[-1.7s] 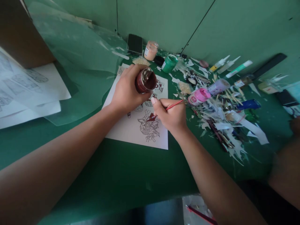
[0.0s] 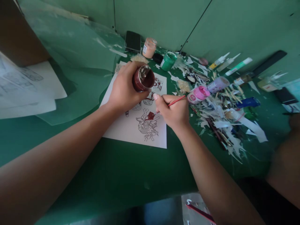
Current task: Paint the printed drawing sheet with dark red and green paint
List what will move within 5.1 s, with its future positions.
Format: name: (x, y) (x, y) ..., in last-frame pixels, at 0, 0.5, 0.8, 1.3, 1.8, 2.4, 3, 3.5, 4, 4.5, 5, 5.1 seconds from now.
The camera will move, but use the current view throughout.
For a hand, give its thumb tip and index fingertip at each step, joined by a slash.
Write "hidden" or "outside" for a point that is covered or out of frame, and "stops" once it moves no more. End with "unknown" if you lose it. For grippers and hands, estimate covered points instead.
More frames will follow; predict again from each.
dark red paint jar: (144, 78) (144, 78) (143, 78) (143, 78) (144, 79) (144, 79) (148, 89) (147, 87) (149, 89) (149, 90) (148, 87) (148, 87)
thin red paintbrush: (170, 104) (169, 105) (170, 104) (171, 103) (170, 103) (170, 103) (185, 93) (191, 93) (194, 93) (189, 93) (190, 96) (191, 97)
left hand: (143, 91)/(146, 69) (144, 91)/(146, 69) (144, 91)/(146, 69) (145, 92)/(146, 69) (146, 91)/(145, 69) (147, 92)/(147, 69) (148, 97)/(155, 79) (149, 96)/(153, 76) (148, 97)/(155, 79) (147, 98)/(155, 80) (148, 97)/(153, 78) (148, 97)/(153, 78)
right hand: (154, 94)/(160, 113) (153, 93)/(158, 113) (153, 93)/(157, 112) (154, 93)/(159, 112) (154, 93)/(159, 112) (155, 93)/(162, 111) (188, 76)/(171, 94) (192, 75)/(176, 93) (193, 73)/(179, 94) (184, 76)/(174, 94) (181, 82)/(173, 97) (181, 84)/(173, 98)

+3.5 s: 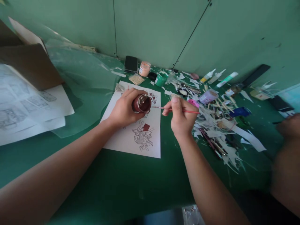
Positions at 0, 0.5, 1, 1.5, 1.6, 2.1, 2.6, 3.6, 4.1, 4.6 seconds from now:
thin red paintbrush: (175, 110) (178, 110) (174, 110) (175, 113) (176, 114) (181, 126) (172, 143) (168, 142) stops
left hand: (144, 111)/(146, 96) (143, 112)/(148, 98) (143, 113)/(148, 99) (143, 112)/(147, 97) (144, 112)/(146, 97) (144, 113)/(144, 96) (148, 116)/(146, 98) (145, 112)/(145, 95) stops
right hand: (174, 97)/(165, 110) (174, 95)/(167, 110) (168, 98)/(163, 111) (166, 102)/(162, 113) (166, 104)/(162, 114) (178, 114)/(173, 125) (160, 131)/(159, 143) stops

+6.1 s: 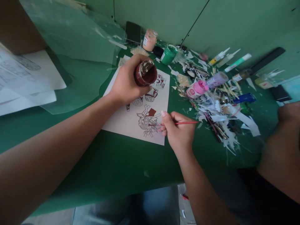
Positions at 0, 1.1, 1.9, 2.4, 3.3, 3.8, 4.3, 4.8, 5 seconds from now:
dark red paint jar: (146, 73) (149, 77) (145, 72) (146, 71) (145, 71) (145, 72) (148, 78) (149, 82) (149, 79)
thin red paintbrush: (174, 124) (178, 123) (178, 123) (177, 123) (178, 123) (179, 123) (196, 105) (187, 91) (193, 105)
left hand: (148, 88)/(151, 65) (151, 89)/(153, 67) (147, 86)/(149, 63) (146, 86)/(149, 63) (146, 86)/(150, 63) (147, 88)/(150, 63) (149, 91)/(155, 70) stops
right hand: (163, 112)/(164, 127) (167, 110)/(167, 125) (165, 109)/(168, 127) (166, 109)/(169, 126) (166, 110)/(169, 127) (165, 110)/(169, 127) (196, 86)/(182, 105) (191, 69)/(178, 88) (190, 84)/(180, 106)

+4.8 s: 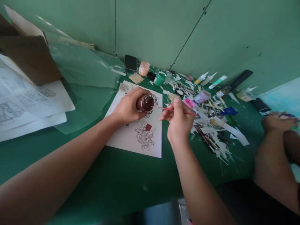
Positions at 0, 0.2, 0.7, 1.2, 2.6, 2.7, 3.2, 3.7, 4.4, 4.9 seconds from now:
thin red paintbrush: (176, 111) (181, 122) (171, 138) (171, 138) (172, 142) (172, 141) (171, 141) (172, 142) (173, 111) (176, 139)
right hand: (176, 96)/(169, 109) (176, 107)/(171, 123) (160, 125)/(164, 141) (160, 126)/(164, 141) (162, 129)/(164, 145) (162, 129)/(164, 144) (162, 129)/(164, 144) (160, 130)/(164, 145) (169, 98)/(164, 109) (170, 123)/(165, 136)

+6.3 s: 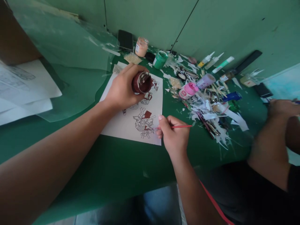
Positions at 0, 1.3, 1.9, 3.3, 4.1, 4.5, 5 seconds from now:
dark red paint jar: (142, 83) (143, 82) (143, 82) (129, 140) (132, 144) (129, 142) (123, 132)
thin red paintbrush: (172, 127) (170, 127) (172, 127) (199, 152) (198, 136) (186, 135) (182, 131)
left hand: (143, 94)/(148, 74) (142, 93)/(146, 73) (141, 94)/(147, 74) (136, 145)/(131, 126) (136, 148)/(135, 132) (140, 145)/(133, 127) (134, 137)/(125, 120)
right hand: (159, 115)/(162, 130) (159, 116)/(163, 132) (161, 116)/(163, 131) (205, 134)/(181, 146) (197, 119)/(182, 134) (176, 120)/(172, 137) (168, 120)/(171, 136)

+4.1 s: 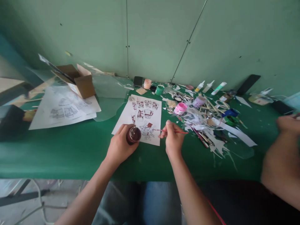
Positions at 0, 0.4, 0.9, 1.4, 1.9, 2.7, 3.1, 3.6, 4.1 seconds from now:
dark red paint jar: (134, 135) (131, 133) (130, 129) (131, 130) (131, 131) (132, 131) (132, 131) (132, 131) (137, 135)
thin red paintbrush: (171, 131) (165, 132) (166, 131) (165, 132) (165, 132) (165, 132) (166, 133) (166, 133) (154, 130)
left hand: (136, 139)/(135, 128) (138, 136)/(135, 125) (136, 133)/(132, 123) (136, 133)/(132, 123) (136, 134)/(133, 123) (136, 135)/(133, 124) (137, 135)/(134, 124) (136, 135)/(134, 124) (137, 137)/(140, 126)
right hand: (167, 120)/(164, 131) (158, 122)/(159, 135) (157, 124)/(159, 135) (156, 125)/(160, 136) (156, 125)/(160, 136) (157, 123)/(160, 135) (158, 126)/(161, 137) (159, 124)/(161, 136) (146, 122)/(149, 134)

